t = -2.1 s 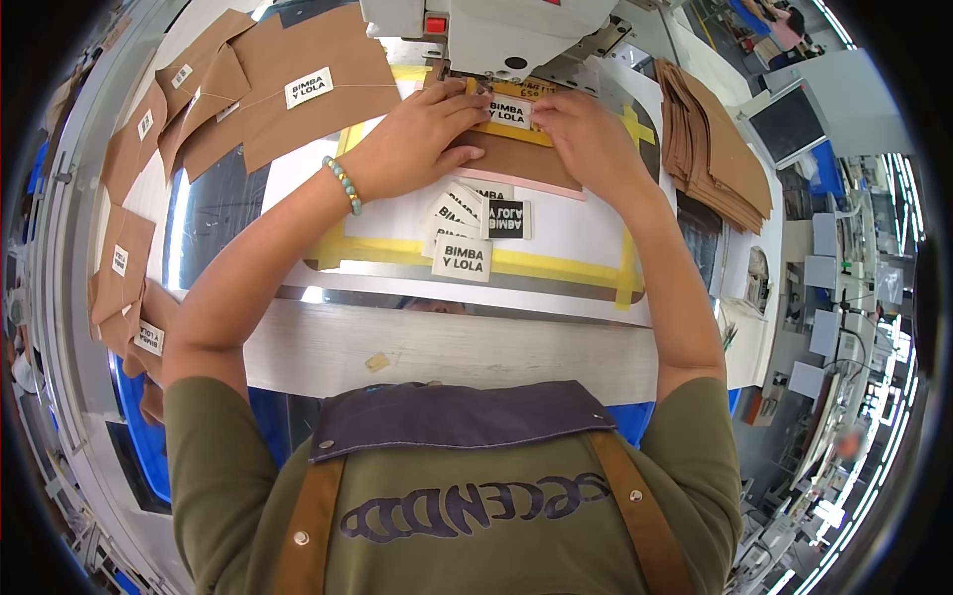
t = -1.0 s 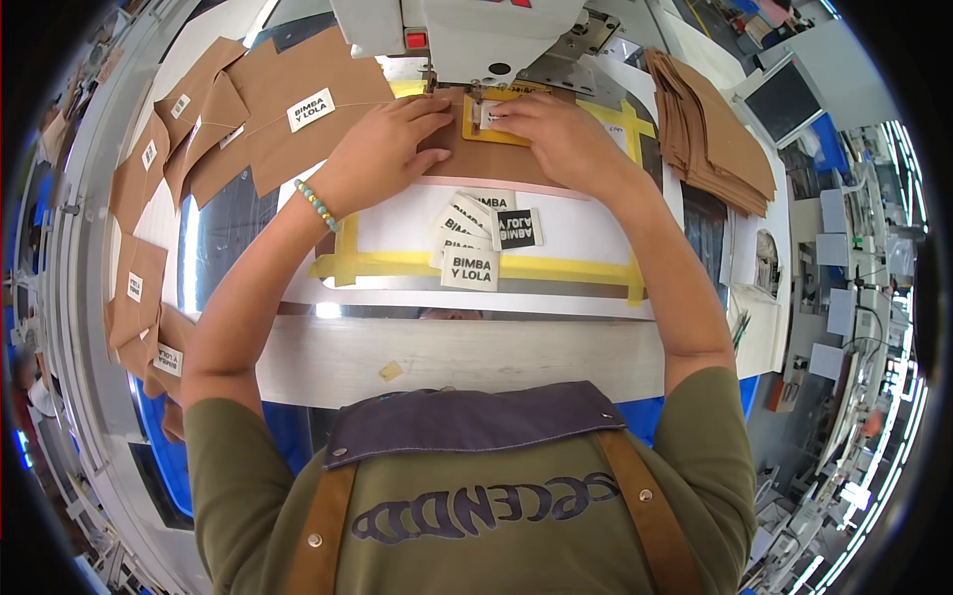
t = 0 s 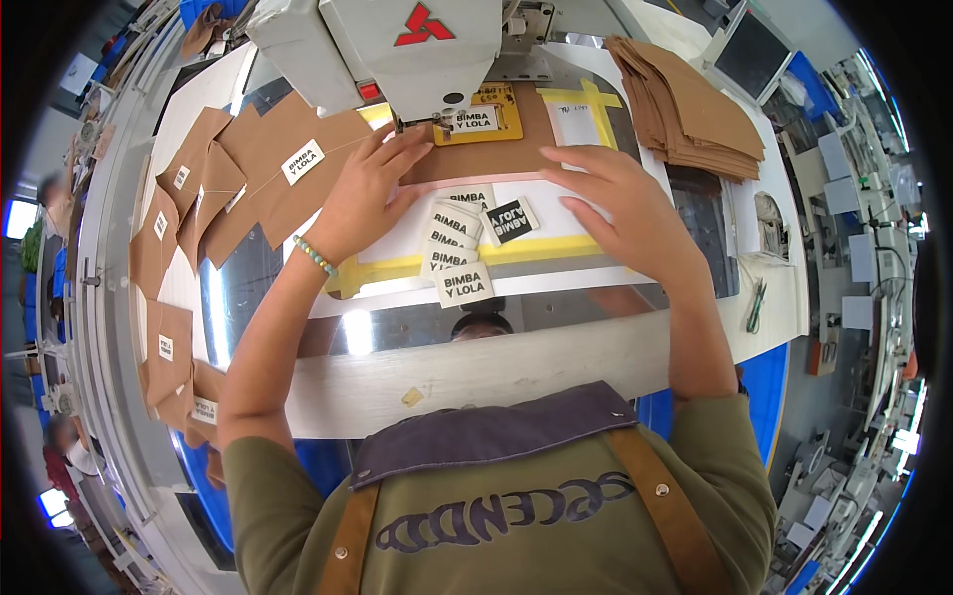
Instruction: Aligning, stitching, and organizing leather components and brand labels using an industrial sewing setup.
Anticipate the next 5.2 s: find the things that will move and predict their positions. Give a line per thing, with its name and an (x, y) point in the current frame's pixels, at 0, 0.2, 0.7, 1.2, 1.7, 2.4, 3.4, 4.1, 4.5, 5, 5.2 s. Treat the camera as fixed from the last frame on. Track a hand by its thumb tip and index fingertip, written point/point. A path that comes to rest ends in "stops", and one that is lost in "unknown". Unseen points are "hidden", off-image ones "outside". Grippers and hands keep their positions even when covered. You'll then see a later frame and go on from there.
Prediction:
brown leather panel: (476, 152) (483, 153) (464, 167) (465, 171) (461, 159) (445, 152) (451, 175) (321, 155) stops
white brand label: (474, 119) (474, 119) (451, 137) (450, 138) (449, 128) (439, 124) (434, 170) (316, 152) stops
white brand label: (463, 284) (463, 284) (463, 284) (463, 284) (463, 284) (463, 284) (463, 284) (463, 284) (443, 370) (488, 259) (547, 265)
left hand: (420, 185)/(429, 141) (439, 180)/(445, 134) (440, 178)/(446, 148) (444, 178)/(452, 151) (443, 167)/(449, 139) (377, 179)/(379, 129) (359, 214)/(366, 201) (409, 361)/(412, 324) (435, 388)/(456, 366) (456, 330)/(487, 286) (476, 346)/(483, 239)
right hand: (571, 206)/(547, 179) (619, 203)/(608, 181) (626, 194)/(616, 178) (625, 194)/(616, 180) (621, 198)/(612, 184) (553, 197)/(541, 179) (560, 193)/(548, 182) (692, 135)/(694, 120) (702, 130)/(702, 121) (706, 128)/(708, 120) (709, 128)/(710, 120)

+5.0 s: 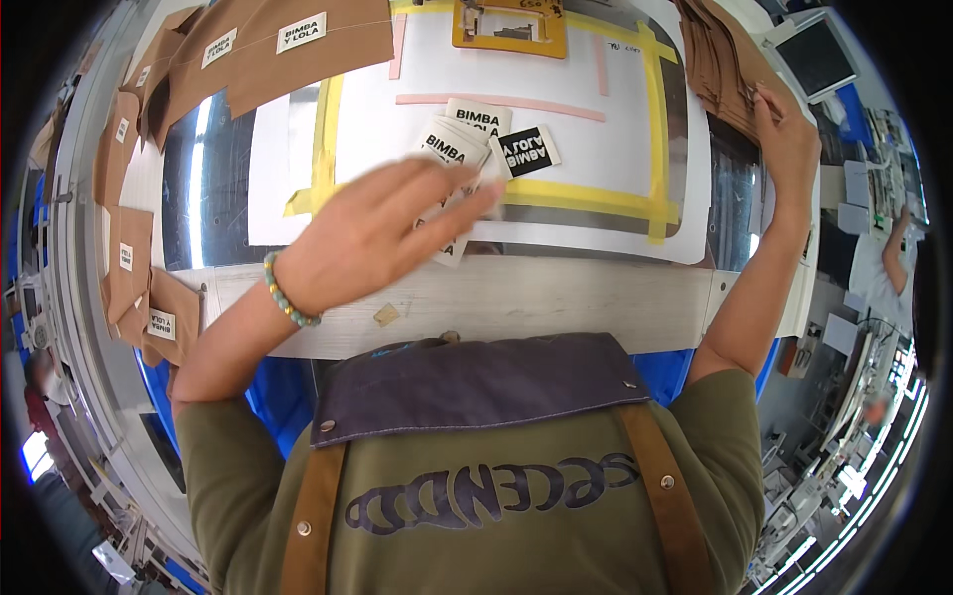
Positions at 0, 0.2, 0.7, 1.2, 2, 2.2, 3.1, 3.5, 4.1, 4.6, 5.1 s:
brown leather panel: (744, 62) (746, 64) (712, 48) (613, 55) (494, 62) (496, 63) (489, 62) (497, 64) stops
white brand label: (491, 167) (560, 186) (560, 186) (560, 186) (560, 186) (560, 186) (560, 186) (560, 186) (573, 199) (550, 136) (525, 38)
left hand: (440, 246)/(488, 197) (461, 269)/(489, 141) (500, 213)/(542, 137) (528, 112)/(546, 96) (404, 129)/(428, 79) (410, 137)/(425, 80) (403, 139)/(421, 81) (405, 134)/(422, 89) (461, 168)/(484, 121) (508, 146)/(522, 116) (444, 84)/(454, 60)
right hand: (759, 96)/(761, 89) (762, 97)/(764, 90) (684, 84)/(675, 71) (579, 144)/(572, 122) (573, 141)/(578, 81) (601, 143)/(605, 88) (584, 161)/(589, 103) (586, 159)/(593, 106) (582, 170)/(578, 159) (564, 135)/(571, 129) (539, 31)/(537, 28)

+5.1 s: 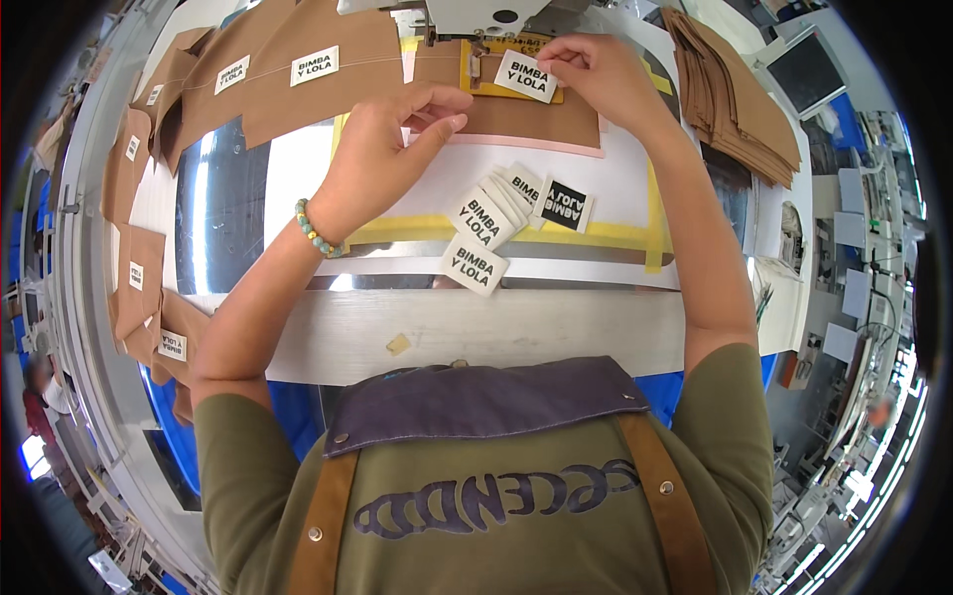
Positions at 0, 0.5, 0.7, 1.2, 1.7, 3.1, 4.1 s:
brown leather panel: (509, 113) (513, 112) (516, 113) (504, 112) (502, 109) (518, 83) (478, 103)
white brand label: (526, 76) (507, 72) (510, 71) (495, 67) (502, 70) (512, 49) (465, 67)
left hand: (453, 126)/(461, 102) (471, 115)/(488, 77) (469, 117)/(484, 78) (454, 112)/(464, 72) (441, 110)/(452, 74) (451, 107)/(467, 60) (451, 106)/(466, 80)
right hand: (539, 69)/(537, 65) (520, 62)/(512, 58) (548, 77)/(531, 71) (547, 91)/(504, 78) (545, 89)/(500, 77) (645, 161)/(631, 142) (631, 164)/(620, 149)

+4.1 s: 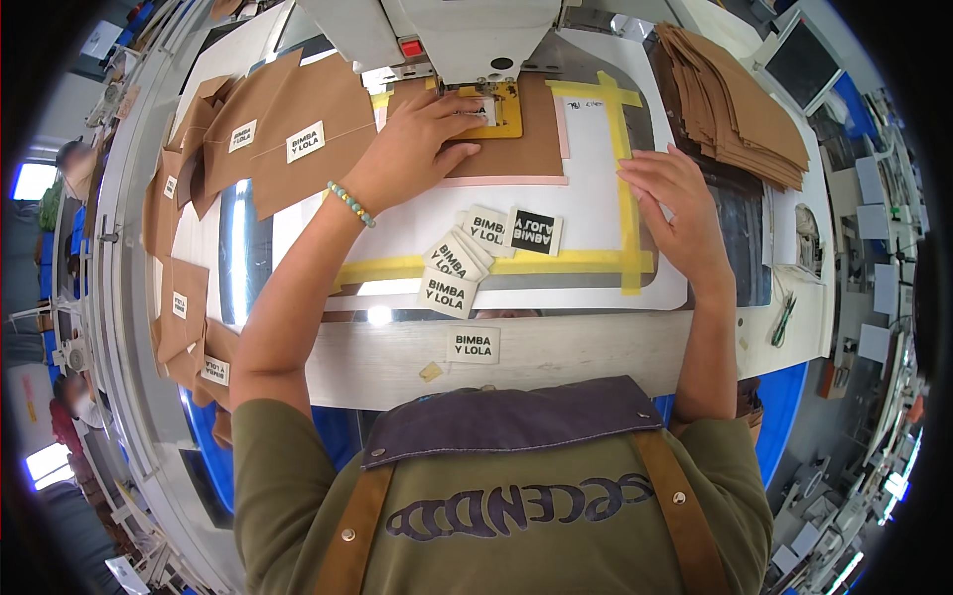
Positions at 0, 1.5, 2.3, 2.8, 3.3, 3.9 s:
brown leather panel: (488, 146) (473, 126) (448, 125) (358, 128) stops
white brand label: (476, 110) (477, 92) (433, 129) (349, 130) stops
pair of white brand labels: hidden (459, 332) (459, 332) (459, 332) (485, 368) (527, 251)
left hand: (468, 148)/(480, 122) (411, 145)/(419, 101) (363, 175)/(373, 161) (350, 250)/(365, 210) (459, 365)/(485, 347) (513, 302)/(542, 218)
right hand: (638, 189)/(626, 175) (570, 152)/(562, 123) (603, 167)/(595, 150) (731, 128)/(732, 113) (739, 126)/(742, 111) (744, 123)/(742, 117)

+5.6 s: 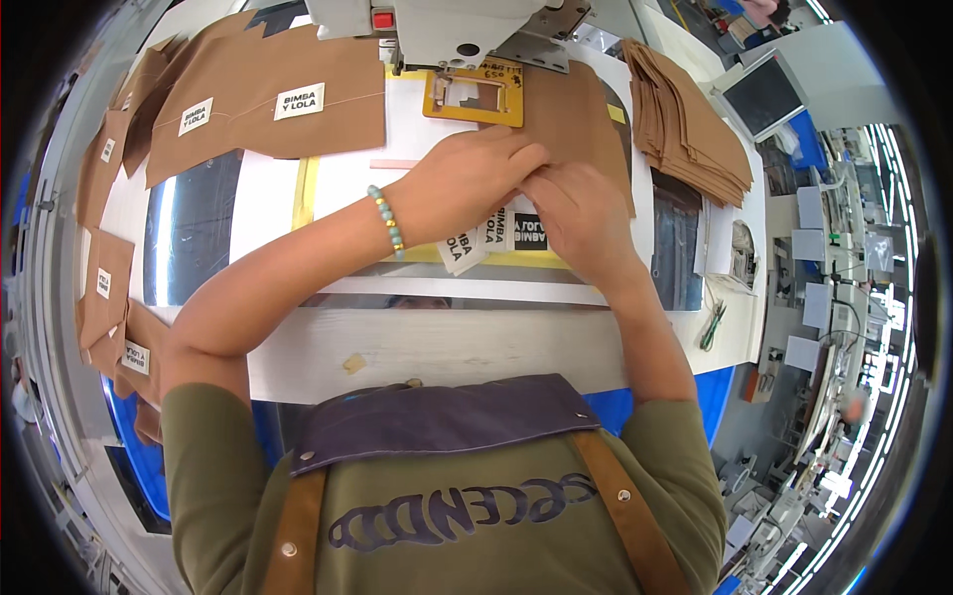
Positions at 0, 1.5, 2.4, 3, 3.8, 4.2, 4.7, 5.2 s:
brown leather panel: (573, 126) (463, 132) stops
black-backed brand label: (530, 231) (530, 231) (530, 231) (530, 231) (534, 237) (533, 243) (482, 198) (451, 192)
left hand: (507, 190)/(538, 160) (384, 207)/(400, 147) (376, 201)/(391, 139) (377, 194)/(385, 151) (435, 221)/(454, 194) (458, 224)/(472, 213) (468, 184)/(486, 200) (437, 176)/(457, 178)
right hand: (542, 196)/(529, 178) (531, 210)/(548, 152) (527, 229)/(531, 167) (534, 225)/(537, 174) (548, 230)/(550, 217) (545, 222)/(550, 210) (502, 229)/(501, 224) (492, 171)/(484, 157)

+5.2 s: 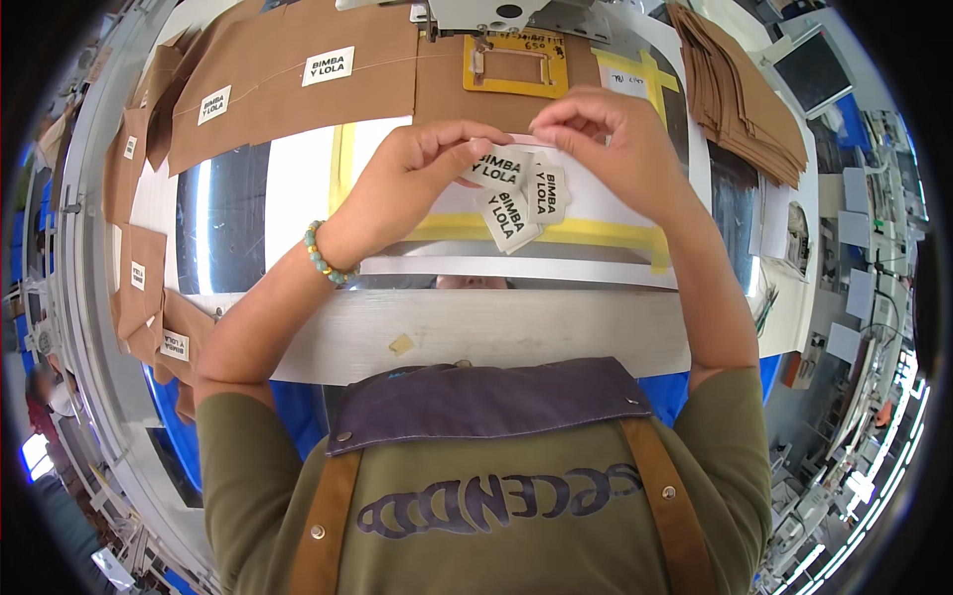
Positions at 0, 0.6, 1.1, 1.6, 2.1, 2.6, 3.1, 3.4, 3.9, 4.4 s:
brown leather panel: (503, 98) (503, 98) (524, 107) (517, 107) (503, 107) (501, 104) (491, 86) (499, 79) (508, 84) (485, 103)
black-backed brand label: (499, 167) (525, 82) (517, 69) (513, 67) (501, 65) (504, 65) (498, 51) (500, 47) (509, 47) (480, 62)
left hand: (482, 149)/(505, 150) (463, 125)/(476, 108) (486, 128)/(499, 78) (479, 115)/(488, 73) (447, 111)/(458, 67) (630, 569)/(685, 591) (573, 576)/outside (508, 181)/(529, 170) (440, 98)/(456, 55) (454, 101)/(473, 71)
right hand: (543, 143)/(533, 127) (550, 68)/(543, 62) (523, 49)/(515, 44) (562, 78)/(540, 71) (544, 88)/(504, 76) (553, 82)/(508, 74) (538, 71)/(499, 56) (538, 79)/(507, 55) (693, 144)/(686, 122) (690, 146)/(683, 128)

